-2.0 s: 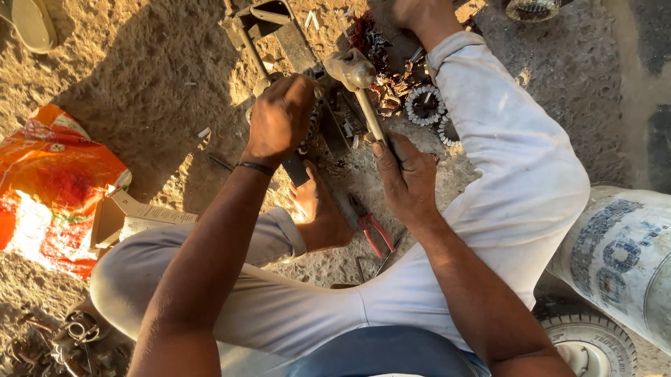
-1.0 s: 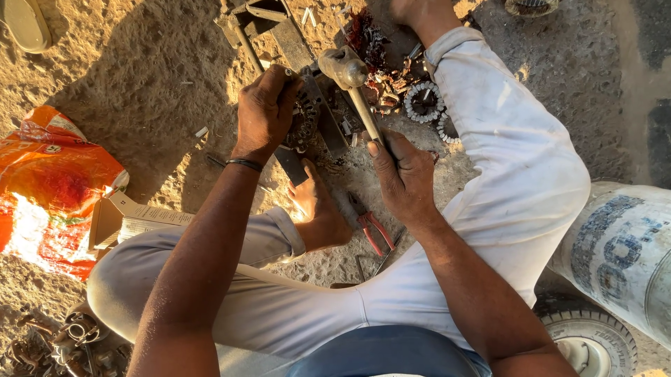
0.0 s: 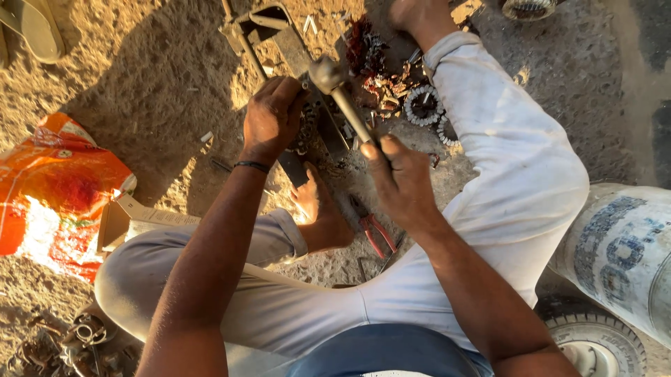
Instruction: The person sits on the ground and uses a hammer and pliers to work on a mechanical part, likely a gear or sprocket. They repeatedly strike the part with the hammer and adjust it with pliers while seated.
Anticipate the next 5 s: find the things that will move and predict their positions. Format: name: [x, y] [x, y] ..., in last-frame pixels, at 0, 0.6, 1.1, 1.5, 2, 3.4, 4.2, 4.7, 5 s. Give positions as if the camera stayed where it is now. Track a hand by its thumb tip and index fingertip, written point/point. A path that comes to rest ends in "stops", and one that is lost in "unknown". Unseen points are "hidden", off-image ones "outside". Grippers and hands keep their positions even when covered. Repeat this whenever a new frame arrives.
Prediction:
ball-peen hammer: [348, 109] [366, 97] [364, 95] [354, 95] [341, 96] [337, 113] [351, 115] [341, 106] [336, 113]
left hand: [307, 90]/[295, 97] [305, 91]/[296, 96] [304, 90]/[295, 94] [305, 91]/[295, 91] [304, 92]/[296, 90] [305, 84]/[301, 81] [302, 88]/[299, 91] [306, 91]/[305, 89] [307, 89]/[305, 85]
right hand: [365, 146]/[359, 150] [383, 146]/[369, 134] [377, 143]/[365, 133] [369, 140]/[361, 136] [353, 138]/[348, 138] [347, 142]/[348, 158] [354, 140]/[353, 156] [352, 141]/[349, 147] [351, 141]/[350, 148]

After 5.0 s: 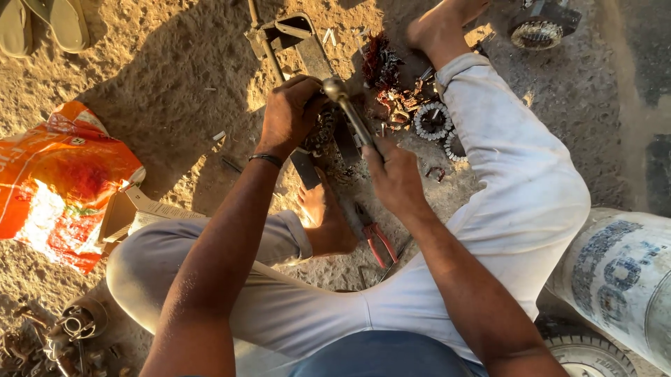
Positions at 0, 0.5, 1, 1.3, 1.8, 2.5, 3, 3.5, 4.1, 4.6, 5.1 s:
ball-peen hammer: [354, 119] [362, 117] [379, 109] [365, 110] [379, 113] [385, 110] [364, 122] [379, 117] [359, 116] [363, 116] [389, 113]
small metal punch: hidden hidden [321, 91] [315, 95] [312, 66] [322, 97] hidden hidden hidden hidden hidden
left hand: [328, 96]/[326, 91] [324, 98]/[325, 92] [325, 97]/[323, 91] [325, 96]/[324, 92] [321, 78]/[321, 77] [329, 99]/[319, 101] [330, 102]/[333, 97] [332, 98]/[326, 96] [333, 98]/[328, 99] [335, 99]/[330, 99] [320, 68]/[313, 75]
right hand: [367, 148]/[364, 154] [369, 149]/[362, 153] [383, 146]/[374, 142] [370, 139]/[363, 149] [384, 142]/[373, 143] [387, 143]/[379, 139] [375, 155]/[370, 161] [388, 154]/[379, 150] [373, 148]/[369, 152] [371, 148]/[368, 156] [394, 144]/[386, 143]

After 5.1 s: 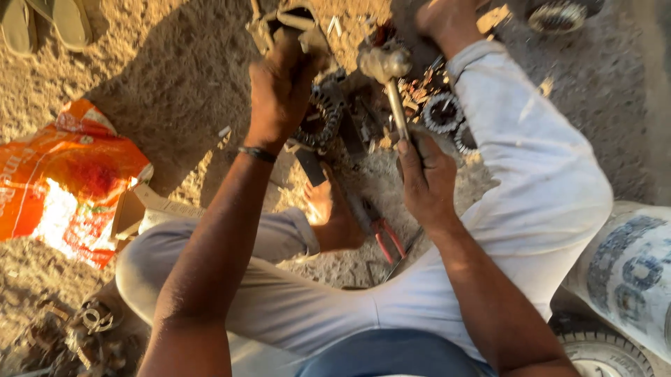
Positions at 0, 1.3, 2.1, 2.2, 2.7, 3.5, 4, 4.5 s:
ball-peen hammer: [396, 107] [398, 102] [406, 100] [398, 108] [396, 107] [373, 118] [406, 112] [405, 114]
small metal punch: hidden hidden [327, 70] [324, 48] [334, 93] [320, 65] [309, 41] [342, 85]
left hand: [323, 60]/[316, 68] [338, 90]/[331, 92] [333, 76]/[327, 77] [326, 61]/[319, 64] [337, 99]/[330, 100] [342, 99]/[339, 96] [321, 67]/[324, 64] [340, 95]/[329, 99]
right hand: [401, 140]/[393, 139] [402, 144]/[390, 139] [405, 137]/[394, 146] [399, 137]/[390, 146] [394, 139]/[386, 148] [386, 152]/[382, 159] [407, 144]/[399, 147] [405, 147]/[396, 146]

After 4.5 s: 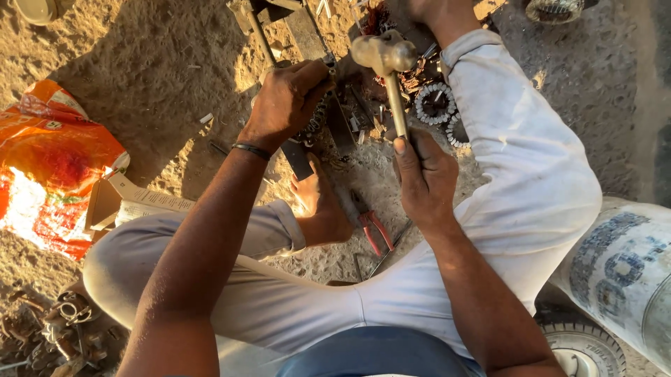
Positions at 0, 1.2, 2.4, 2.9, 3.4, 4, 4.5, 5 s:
ball-peen hammer: [396, 105] [399, 95] [375, 104] [392, 104] [398, 101] [407, 98] [408, 101] [375, 143]
small metal punch: [331, 71] [317, 46] [329, 64] [330, 62] [326, 74] [321, 90] [324, 109] [331, 106]
left hand: [329, 82]/[317, 86] [323, 64]/[321, 66] [335, 95]/[331, 84] [337, 94]/[336, 84] [334, 72]/[329, 59] [330, 94]/[326, 94] [332, 109]/[328, 104] [335, 105]/[336, 100]
right hand: [396, 141]/[387, 139] [399, 131]/[388, 132] [378, 143]/[374, 144] [393, 141]/[385, 139] [399, 135]/[390, 134] [405, 133]/[394, 134] [405, 138]/[395, 136] [386, 177]/[383, 171]

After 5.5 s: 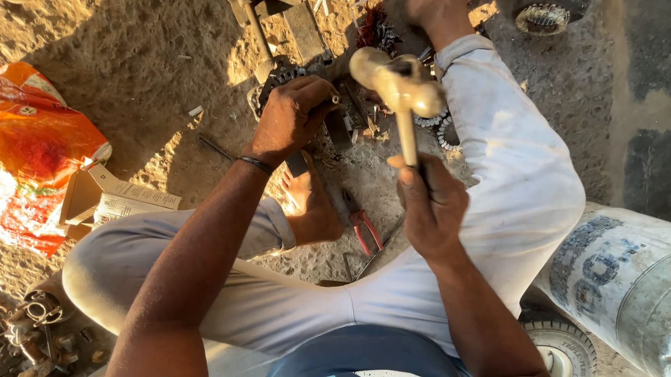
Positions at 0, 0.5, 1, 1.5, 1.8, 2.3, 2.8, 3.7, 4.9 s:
ball-peen hammer: [407, 138] [456, 104] [462, 109] [449, 114] [454, 109] [456, 112] [449, 109] [419, 107] [391, 102]
small metal punch: [334, 101] [325, 88] [332, 145] [337, 186] [337, 186] [337, 186] [337, 186] hidden hidden
thin dark-handled screwdriver: [219, 150] [219, 150] [219, 150] [219, 150] [219, 150] [234, 165] [216, 139] [276, 53] [308, 52]
left hand: [337, 104]/[327, 99] [323, 88]/[320, 94] [374, 188]/[375, 184] [302, 197]/[295, 196] [214, 137]/[210, 141] [209, 152]/[198, 153] [221, 150]/[217, 149] [278, 54]/[275, 61] [316, 62]/[304, 65]
right hand: [403, 172]/[393, 164] [446, 137]/[428, 142] [451, 132]/[434, 138] [440, 136]/[427, 143] [446, 138]/[431, 142] [450, 143]/[434, 145] [441, 142]/[428, 142] [406, 124]/[406, 135] [392, 138]/[380, 136]

